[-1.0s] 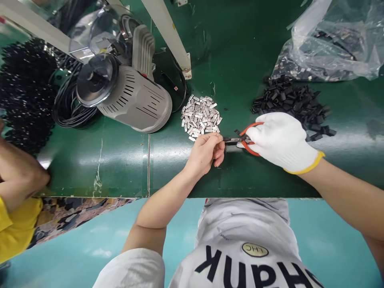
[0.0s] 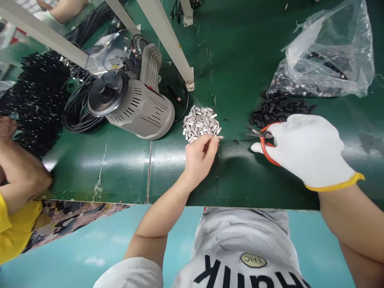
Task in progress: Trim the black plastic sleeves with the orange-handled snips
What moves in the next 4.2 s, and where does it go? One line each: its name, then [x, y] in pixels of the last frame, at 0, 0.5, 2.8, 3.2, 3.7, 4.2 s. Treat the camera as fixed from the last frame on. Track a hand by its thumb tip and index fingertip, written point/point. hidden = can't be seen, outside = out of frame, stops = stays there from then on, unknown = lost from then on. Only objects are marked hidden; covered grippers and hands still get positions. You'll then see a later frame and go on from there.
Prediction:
orange-handled snips: [263, 136] [263, 143] hidden hidden outside [362, 96]
left hand: [216, 138]/[215, 148] [249, 138]/[254, 134] [339, 56]/[337, 63] [311, 75]/[314, 72] [327, 65]/[326, 72] [297, 123]/[294, 118]

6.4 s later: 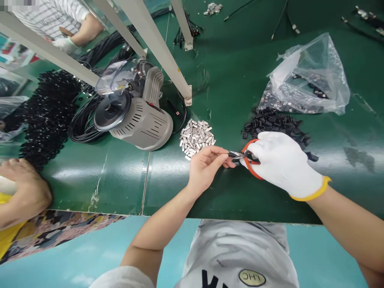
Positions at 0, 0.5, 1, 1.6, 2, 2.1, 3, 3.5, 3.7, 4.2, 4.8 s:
right hand: [252, 156]/[261, 160] [249, 160]/[262, 164] [241, 164]/[257, 162] [237, 167]/[251, 158] [236, 167]/[252, 158] [236, 169]/[252, 160] [235, 173]/[251, 160] [237, 170]/[259, 169] [239, 169]/[260, 168] [236, 174]/[258, 168] [237, 172]/[259, 171]

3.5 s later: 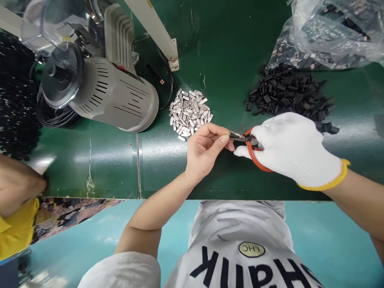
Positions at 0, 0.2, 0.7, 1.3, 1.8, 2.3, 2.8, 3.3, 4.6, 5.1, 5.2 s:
orange-handled snips: [248, 140] [248, 140] [248, 141] [247, 142] [248, 143] [251, 137] [250, 141] [248, 144] [278, 120] [336, 77] [352, 65]
left hand: [232, 138]/[227, 137] [231, 137]/[227, 137] [233, 140]/[229, 140] [232, 140]/[228, 140] [236, 143]/[231, 143] [235, 138]/[230, 139] [237, 140]/[230, 141] [236, 141]/[229, 142] [212, 112]/[214, 114] [204, 86]/[205, 91] [215, 82]/[216, 87]
right hand: [239, 150]/[266, 147] [242, 148]/[267, 146] [239, 154]/[265, 146] [239, 152]/[266, 150] [240, 156]/[265, 149] [239, 150]/[271, 145] [242, 152]/[268, 147] [249, 149]/[268, 152] [254, 135]/[257, 130] unknown

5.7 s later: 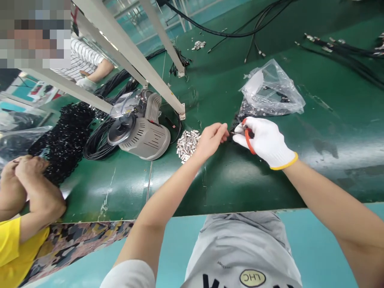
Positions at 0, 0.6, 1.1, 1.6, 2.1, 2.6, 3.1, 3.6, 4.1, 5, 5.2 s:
orange-handled snips: [247, 134] [230, 154] [227, 154] [229, 156] [227, 155] [229, 158] [228, 159] [227, 156] [228, 160] stops
small black-sleeved metal connector: [230, 134] [218, 156] [210, 153] [212, 154] stops
left hand: [228, 125]/[228, 135] [218, 155]/[215, 161] [208, 152]/[206, 161] [210, 153]/[208, 161] [210, 153]/[209, 162] [211, 154]/[209, 163] [211, 155]/[208, 161] stops
right hand: [237, 137]/[240, 134] [227, 154]/[224, 151] [224, 164]/[235, 155] [225, 166]/[236, 156] [224, 164]/[237, 157] [225, 166]/[239, 159] [222, 168]/[240, 164] [223, 161]/[238, 159] [225, 167]/[240, 163] stops

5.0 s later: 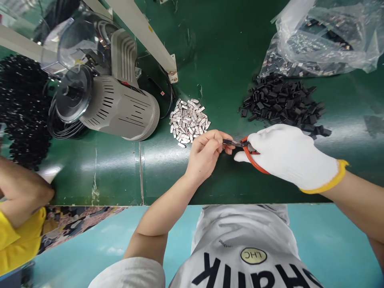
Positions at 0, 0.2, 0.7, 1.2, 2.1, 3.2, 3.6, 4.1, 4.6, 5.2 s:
left hand: [225, 143]/[219, 153] [225, 144]/[220, 152] [224, 145]/[220, 154] [226, 145]/[220, 155] [225, 145]/[221, 154] [226, 144]/[222, 154] [225, 145]/[223, 155] [226, 145]/[223, 154] [230, 142]/[229, 155] [229, 140]/[227, 154]
right hand: [238, 157]/[262, 151] [239, 155]/[263, 151] [238, 152]/[260, 146] [237, 151]/[258, 145] [238, 149]/[259, 146] [243, 145]/[260, 145] [240, 150]/[263, 150] [238, 155]/[262, 143] [240, 158]/[264, 147] [241, 153]/[263, 146]

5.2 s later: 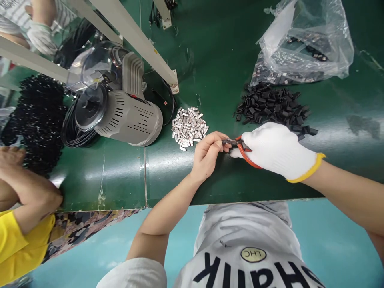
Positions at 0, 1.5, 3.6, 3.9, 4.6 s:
orange-handled snips: [239, 143] [238, 147] hidden [258, 165] [278, 131]
small black-sleeved metal connector: [227, 142] [226, 145] hidden [241, 163] [223, 152]
right hand: [235, 152]/[256, 146] [237, 154]/[256, 147] [241, 162]/[258, 155] [242, 177]/[255, 182] [276, 146]/[287, 138]

